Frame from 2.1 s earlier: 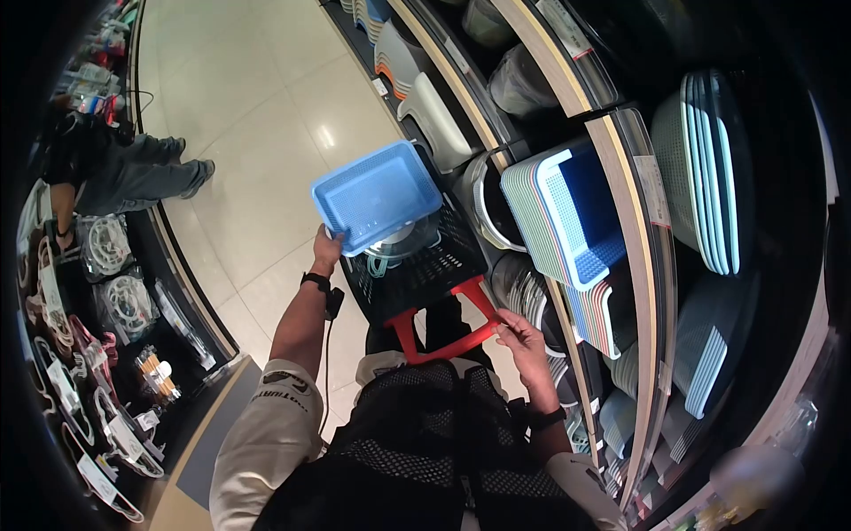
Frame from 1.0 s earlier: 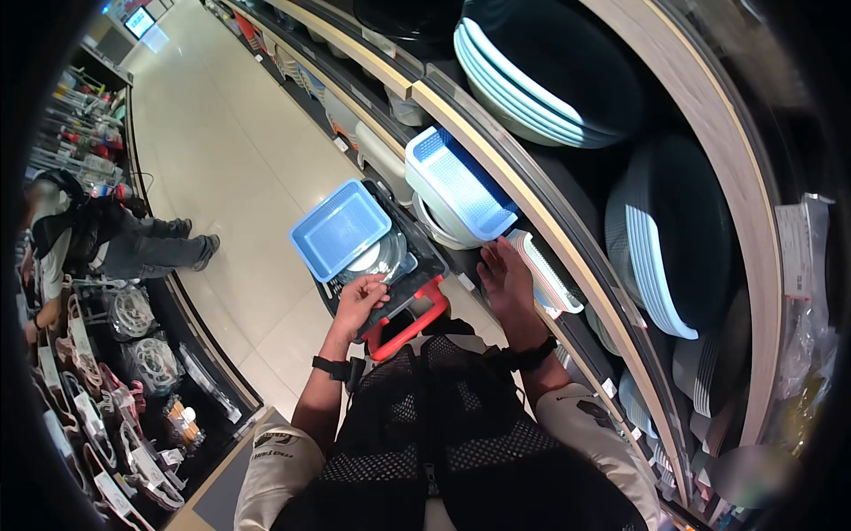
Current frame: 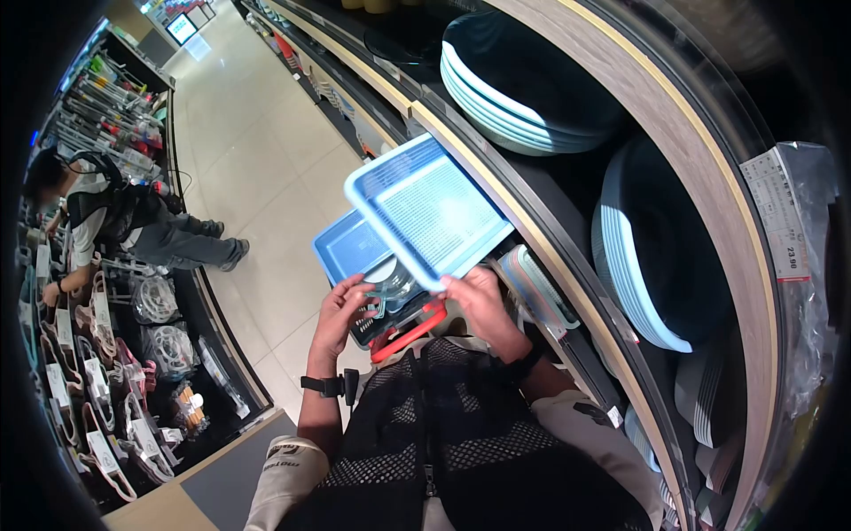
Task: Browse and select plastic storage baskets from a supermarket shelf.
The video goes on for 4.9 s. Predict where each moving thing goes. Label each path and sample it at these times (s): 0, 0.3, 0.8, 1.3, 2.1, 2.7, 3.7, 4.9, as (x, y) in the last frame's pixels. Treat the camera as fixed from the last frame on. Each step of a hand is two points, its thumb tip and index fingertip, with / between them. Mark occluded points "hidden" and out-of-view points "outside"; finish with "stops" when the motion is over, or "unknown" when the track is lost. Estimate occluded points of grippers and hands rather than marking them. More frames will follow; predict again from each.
blue perforated basket with side label: (431, 210) (416, 236) (393, 252) (372, 285) (364, 292) (371, 290) (368, 286) (371, 281)
left hand: (359, 291)/(362, 277) (350, 286)/(340, 261) (324, 308)/(325, 286) (299, 323)/(306, 303) (272, 303)/(283, 302) (285, 304)/(282, 286) (292, 314)/(296, 303) (303, 305)/(303, 290)
right hand: (447, 278)/(439, 274) (405, 333)/(394, 324) (444, 298)/(436, 286) (448, 257)/(438, 247) (443, 263)/(434, 256) (437, 265)/(426, 236) (450, 247)/(443, 244) (444, 262)/(437, 244)

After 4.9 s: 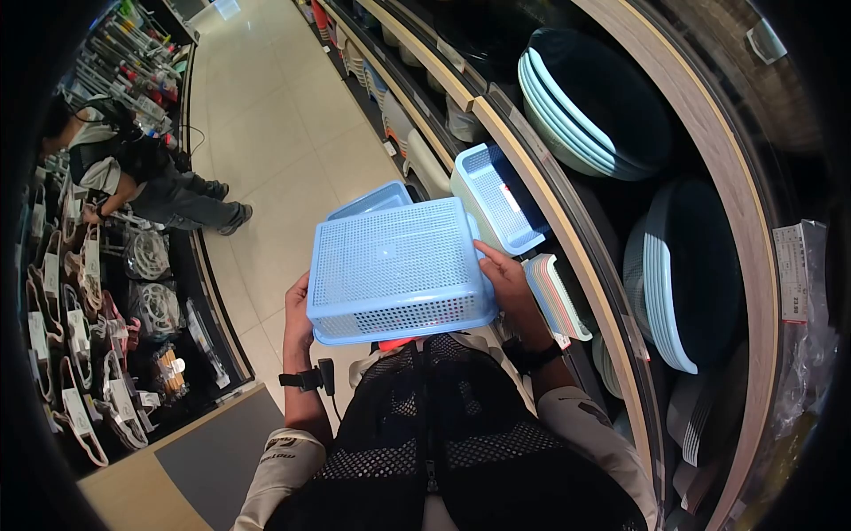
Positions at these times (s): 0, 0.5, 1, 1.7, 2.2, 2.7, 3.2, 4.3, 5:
blue perforated basket with side label: (398, 268) (390, 270) (395, 264) (394, 268) (370, 262) (368, 226) (374, 222) stops
left hand: (325, 284)/(326, 268) (302, 287)/(316, 288) (301, 275)/(322, 293) (333, 301)/(330, 283) (321, 299)/(319, 288) (330, 254)/(323, 245) (338, 244)/(331, 237) (341, 182)/(347, 181) (346, 196)/(354, 196)
right hand: (482, 260)/(476, 241) (484, 266)/(472, 252) (477, 266)/(477, 262) (462, 274)/(466, 246) (439, 285)/(444, 252) (431, 292)/(437, 268) (440, 302)/(450, 282) (375, 316)/(363, 297) outside

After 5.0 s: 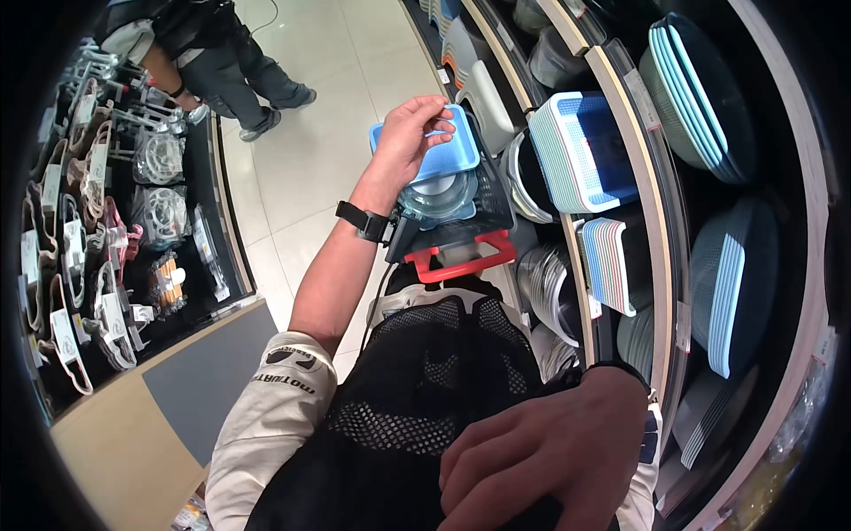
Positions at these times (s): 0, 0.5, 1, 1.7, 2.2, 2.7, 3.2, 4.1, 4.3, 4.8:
blue perforated basket with inside label: (593, 151) (593, 151) (593, 151) (593, 151) (593, 153) (601, 143) (530, 149) (455, 182) stops
left hand: (439, 100)/(446, 103) (495, 103)/(498, 107) (579, 159)/(576, 162) (576, 152)/(572, 154) (589, 147)/(591, 151) (606, 133)/(604, 134) (448, 133)/(449, 119) (353, 176)/(360, 185) (343, 174)/(359, 181) (363, 178)/(352, 147)
right hand: outside outside (702, 511)/(691, 528) (637, 292)/(636, 266) (600, 255)/(597, 236) (598, 258)/(594, 244) (622, 227)/(612, 209) (552, 201)/(544, 194) (553, 202)/(544, 193) (553, 209)/(554, 183)

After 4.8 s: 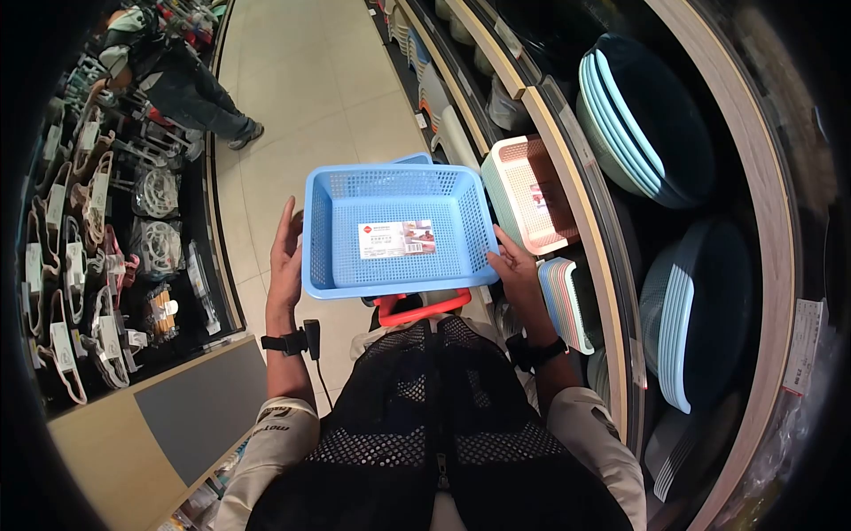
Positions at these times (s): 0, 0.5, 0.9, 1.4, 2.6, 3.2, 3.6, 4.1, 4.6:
blue perforated basket with inside label: (398, 232) (400, 258) (401, 251) (395, 235) (402, 231) (400, 230) (400, 238) (402, 250) (404, 247)
left hand: (309, 235)/(302, 206) (299, 228)/(308, 229) (305, 227)/(317, 236) (312, 232)/(326, 230) (323, 242)/(331, 229) (294, 234)/(329, 247) (305, 236)/(316, 257) (325, 246)/(325, 261) (333, 254)/(333, 243)
right hand: (490, 255)/(494, 228) (512, 243)/(486, 245) (500, 246)/(490, 237) (487, 252)/(483, 232) (490, 249)/(483, 230) (490, 249)/(478, 254) (482, 250)/(483, 247) (477, 248)/(476, 238) (472, 245)/(479, 217)

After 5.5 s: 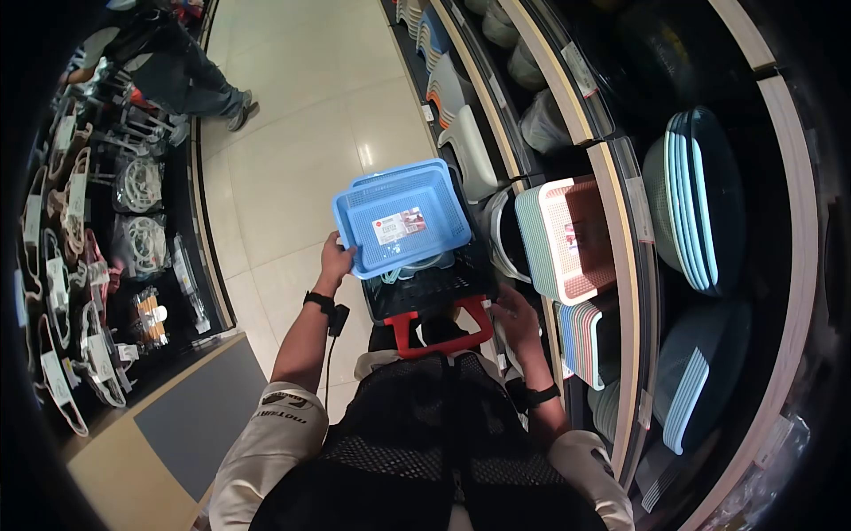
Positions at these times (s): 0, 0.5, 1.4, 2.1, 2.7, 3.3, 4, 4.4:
blue perforated basket with inside label: (402, 220) (423, 170) (524, 336) stops
pink perforated basket: (576, 239) (576, 239) (571, 239) (568, 243) (574, 244) (564, 259) (561, 255) (564, 248)
left hand: (353, 248)/(344, 233) (361, 217)/(354, 205) (421, 273)/(421, 270) (456, 299)/(457, 291) (453, 318)/(454, 307) (444, 342)/(440, 328) (429, 346)/(420, 343) (425, 340)/(417, 337)
right hand: (492, 309)/(501, 287) (493, 323)/(501, 307) (567, 299)/(559, 309) (584, 313)/(581, 303) (603, 298)/(600, 295) (582, 325)/(581, 315) (578, 321)/(568, 310) (586, 312)/(574, 302)

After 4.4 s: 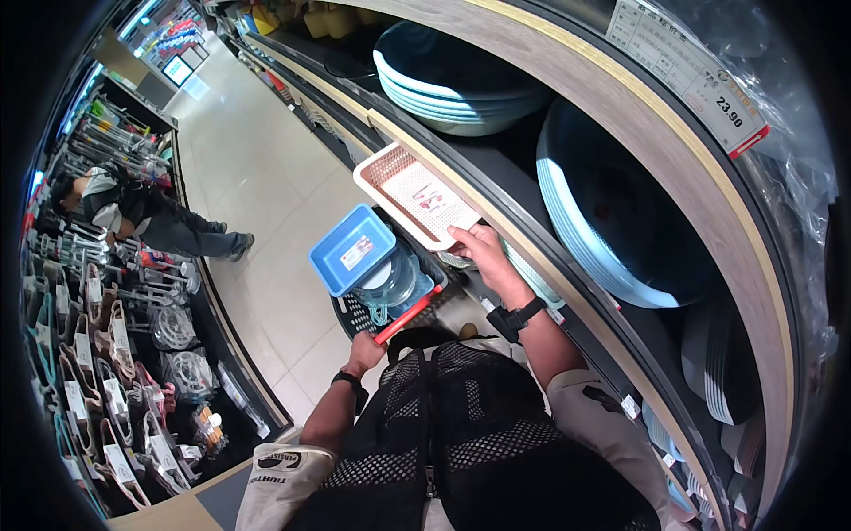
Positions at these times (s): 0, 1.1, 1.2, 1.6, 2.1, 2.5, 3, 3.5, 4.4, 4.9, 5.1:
pink perforated basket: (419, 198) (387, 221) (381, 226) (367, 241) (355, 274) (351, 278) (349, 286) (346, 309) (349, 313) (338, 288) (339, 286)
left hand: (384, 342)/(381, 344) (376, 324)/(375, 308) (327, 292)/(347, 279) (313, 281)/(324, 272) (290, 298)/(305, 291) (262, 292)/(287, 284) (244, 299)/(261, 277) (244, 303)/(268, 284) (289, 322)/(295, 317) (268, 310)/(278, 300) (273, 311)/(285, 302)
right hand: (451, 230)/(442, 230) (413, 283)/(408, 277) (401, 290)/(397, 282) (369, 310)/(368, 299) (419, 249)/(418, 222) (413, 268)/(407, 246) (421, 282)/(413, 266) (416, 287)/(414, 271) (424, 258)/(417, 257) (416, 257)/(413, 244) (416, 254)/(417, 236)

